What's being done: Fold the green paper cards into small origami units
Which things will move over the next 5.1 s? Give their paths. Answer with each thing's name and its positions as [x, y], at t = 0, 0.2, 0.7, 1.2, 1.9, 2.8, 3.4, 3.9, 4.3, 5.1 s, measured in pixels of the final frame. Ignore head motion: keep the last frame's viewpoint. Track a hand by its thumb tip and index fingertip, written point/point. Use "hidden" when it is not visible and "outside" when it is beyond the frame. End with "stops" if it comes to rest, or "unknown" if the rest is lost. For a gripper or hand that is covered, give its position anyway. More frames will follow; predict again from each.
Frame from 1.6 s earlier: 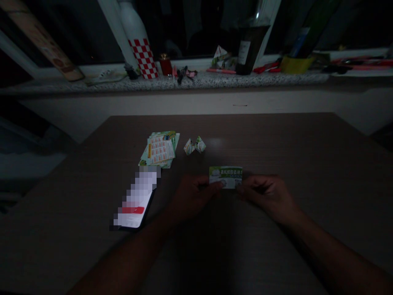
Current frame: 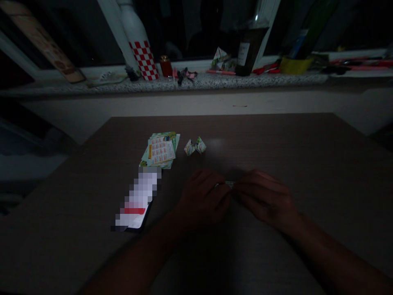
green printed paper card: [228, 184] [229, 185] [230, 185] [229, 186] [230, 179] [234, 188] [225, 190] [227, 198] [225, 195] [227, 190]
left hand: [228, 194]/[230, 193] [227, 192]/[227, 193] [229, 194]/[228, 194] [219, 186]/[220, 188] [208, 178]/[207, 173] [228, 195]/[230, 198] [225, 187]/[225, 189] [228, 187]/[229, 188] [219, 176]/[220, 181] [211, 174]/[217, 172]
right hand: [239, 194]/[232, 193] [237, 195]/[231, 193] [237, 199]/[232, 198] [242, 195]/[238, 195] [250, 184]/[250, 185] [238, 188]/[237, 189] [237, 184]/[235, 182] [234, 190]/[231, 179] [233, 190]/[229, 182] [237, 183]/[232, 182]

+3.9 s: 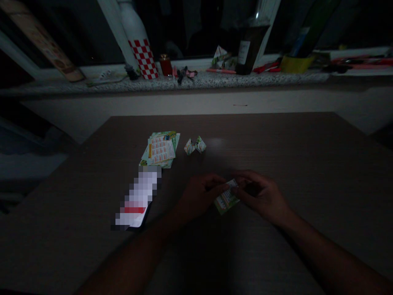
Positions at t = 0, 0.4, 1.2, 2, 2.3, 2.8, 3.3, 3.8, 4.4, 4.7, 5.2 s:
green printed paper card: [227, 197] [225, 194] [227, 189] [228, 186] [226, 183] stops
left hand: [228, 186]/[229, 187] [219, 175]/[220, 180] [211, 173]/[217, 171] [222, 198]/[228, 197] [219, 196]/[227, 196] [216, 198]/[224, 197] [216, 191]/[218, 189] [218, 182]/[216, 183] stops
right hand: [234, 189]/[231, 178] [233, 190]/[229, 181] [237, 182]/[232, 181] [237, 190]/[239, 195] [236, 186]/[234, 179] [232, 191]/[227, 185] [230, 192]/[225, 185] [231, 190]/[224, 184] [230, 191]/[225, 185] [231, 191]/[225, 184] [231, 191]/[220, 181]

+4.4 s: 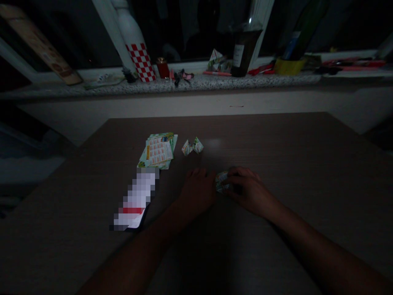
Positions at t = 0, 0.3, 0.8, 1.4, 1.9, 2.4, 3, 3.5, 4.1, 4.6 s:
left hand: [215, 182]/[213, 181] [214, 182]/[213, 182] [215, 181]/[213, 181] [222, 190]/[210, 183] [204, 184]/[200, 185] [215, 188]/[211, 186] [225, 193]/[211, 184] [223, 200]/[229, 190] [225, 204]/[231, 194] [227, 206]/[234, 196]
right hand: [227, 191]/[222, 185] [228, 191]/[222, 184] [228, 191]/[217, 181] [228, 192]/[218, 183] [227, 191]/[218, 182] [229, 193]/[218, 182] [233, 192]/[219, 180] [230, 185]/[227, 172] [231, 186]/[228, 161] [233, 177]/[228, 155]

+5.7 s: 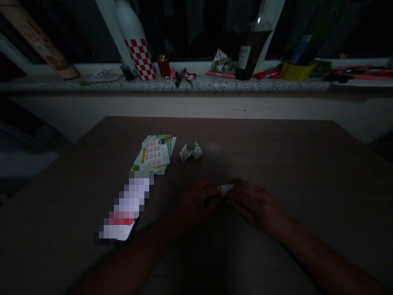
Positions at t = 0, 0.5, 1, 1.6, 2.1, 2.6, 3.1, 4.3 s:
green printed paper card: [225, 189] [227, 195] [226, 194] [227, 195] [228, 198] [216, 195] [218, 203] [219, 201]
left hand: [221, 198]/[224, 197] [225, 201]/[226, 201] [218, 195]/[218, 198] [225, 201]/[229, 191] [224, 198]/[226, 199] [211, 185]/[211, 183] [214, 211]/[217, 195] [211, 199]/[213, 200]
right hand: [231, 203]/[222, 198] [234, 205]/[229, 202] [238, 205]/[234, 204] [241, 203]/[234, 201] [237, 198]/[237, 201] [235, 196]/[233, 188] [226, 217]/[217, 197] [223, 202]/[219, 200]

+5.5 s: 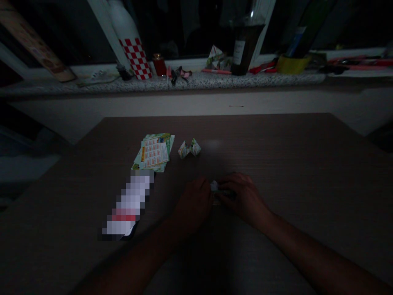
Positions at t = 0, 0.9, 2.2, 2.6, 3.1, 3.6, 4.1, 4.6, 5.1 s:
green printed paper card: [216, 193] [219, 193] [214, 197] [211, 198] [214, 196] [219, 192] [227, 190] stops
left hand: [211, 194]/[211, 192] [224, 195]/[211, 188] [209, 198]/[203, 197] [193, 200]/[189, 201] [205, 199]/[205, 190] [213, 197]/[213, 195] [210, 190]/[209, 190] [217, 190]/[215, 193] [216, 195]/[213, 207]
right hand: [218, 194]/[217, 190] [229, 195]/[221, 194] [221, 199]/[216, 188] [221, 199]/[216, 186] [223, 201]/[213, 182] [219, 197]/[219, 181] [228, 192]/[235, 177] [231, 190]/[240, 179] [228, 190]/[238, 178]

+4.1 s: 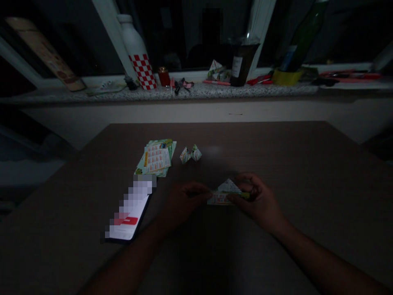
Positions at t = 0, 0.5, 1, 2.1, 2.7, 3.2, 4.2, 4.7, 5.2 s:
green printed paper card: [227, 194] [230, 193] [230, 195] [217, 196] [216, 197] [217, 204] [218, 206] [225, 203] [227, 208]
left hand: [211, 194]/[210, 194] [218, 195]/[216, 198] [217, 199]/[214, 212] [220, 196]/[220, 195] [220, 197]/[220, 198] [224, 204]/[223, 205] [224, 206]/[222, 194] [221, 205]/[223, 190] [218, 215]/[226, 194]
right hand: [228, 196]/[235, 182] [231, 195]/[240, 184] [229, 195]/[238, 183] [231, 194]/[235, 181] [229, 196]/[225, 193] [229, 198]/[236, 213] [230, 205]/[221, 200] [233, 197]/[227, 192] [230, 198]/[221, 187]

